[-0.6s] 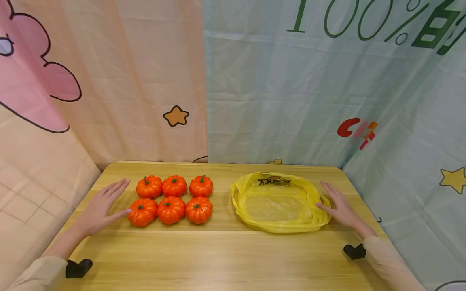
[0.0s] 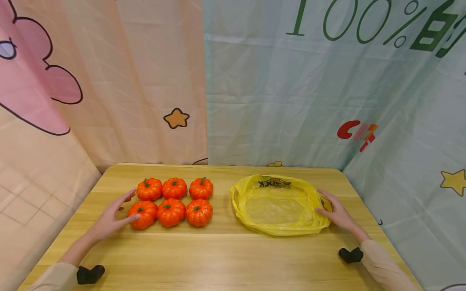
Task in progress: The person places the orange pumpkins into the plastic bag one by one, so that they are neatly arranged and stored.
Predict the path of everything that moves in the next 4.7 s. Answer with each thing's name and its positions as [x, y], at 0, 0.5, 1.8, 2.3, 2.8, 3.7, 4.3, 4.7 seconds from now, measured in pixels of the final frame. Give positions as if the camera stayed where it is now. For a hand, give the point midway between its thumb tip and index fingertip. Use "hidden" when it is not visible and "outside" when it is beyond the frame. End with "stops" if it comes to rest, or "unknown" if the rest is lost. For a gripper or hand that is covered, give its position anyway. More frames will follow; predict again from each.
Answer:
small orange pumpkin: [143, 214] [143, 214] [142, 214] [140, 211] [146, 208] [183, 203] [218, 197] [237, 196]
left hand: [134, 204] [137, 211] [138, 212] [135, 211] [141, 208] [181, 203] [216, 198] [236, 196]

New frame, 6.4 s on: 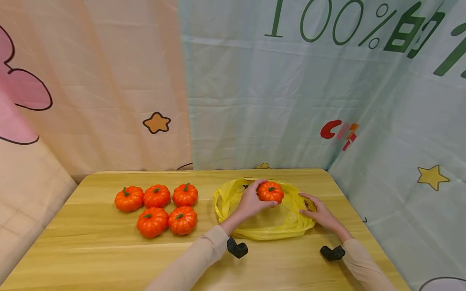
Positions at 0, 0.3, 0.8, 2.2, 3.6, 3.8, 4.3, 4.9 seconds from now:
small orange pumpkin: [270, 193] [274, 192] [280, 195] [284, 196] stops
left hand: [271, 191] [275, 191] [281, 194] [283, 195] [254, 186] [249, 186] [229, 186] [201, 186]

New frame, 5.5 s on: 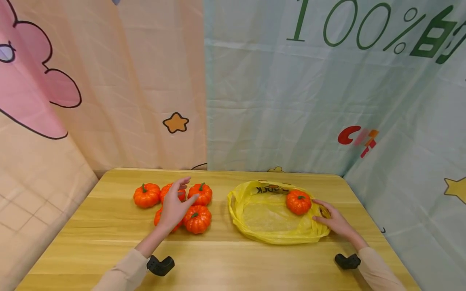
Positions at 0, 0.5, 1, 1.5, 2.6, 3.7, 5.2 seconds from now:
left hand: [191, 187] [164, 188] [142, 192] [133, 194] [139, 195] [141, 195] [146, 187]

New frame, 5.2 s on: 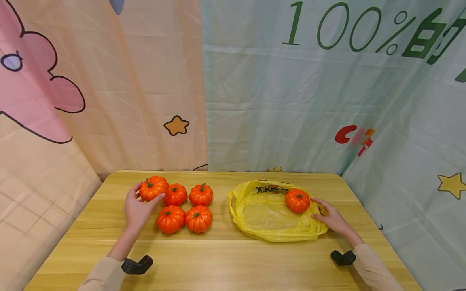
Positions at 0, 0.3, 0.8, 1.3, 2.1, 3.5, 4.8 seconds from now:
small orange pumpkin: [154, 188] [165, 188] [183, 193] [203, 195] [223, 191] [261, 193] [276, 198]
left hand: [148, 188] [160, 187] [180, 192] [199, 196] [220, 191] [259, 193] [275, 197]

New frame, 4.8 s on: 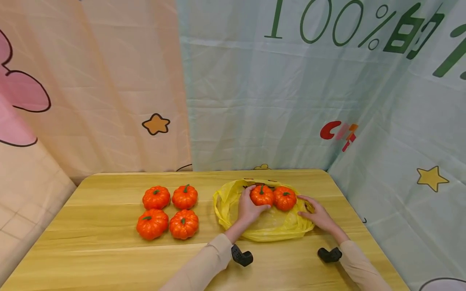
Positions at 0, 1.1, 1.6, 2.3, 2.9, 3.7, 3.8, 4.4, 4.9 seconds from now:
left hand: [262, 196] [262, 196] [260, 196] [260, 195] [252, 193] [217, 192] [210, 191] [174, 198] [152, 206]

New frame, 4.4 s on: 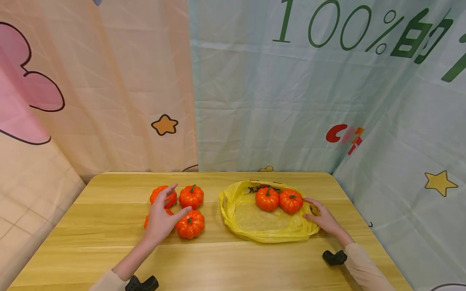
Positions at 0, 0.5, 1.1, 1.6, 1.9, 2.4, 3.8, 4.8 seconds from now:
small orange pumpkin: [157, 221] [157, 221] [157, 221] [159, 221] [159, 222] [159, 221] [157, 218] [183, 199]
left hand: [181, 197] [160, 204] [156, 215] [158, 219] [157, 219] [157, 220] [155, 215] [184, 197]

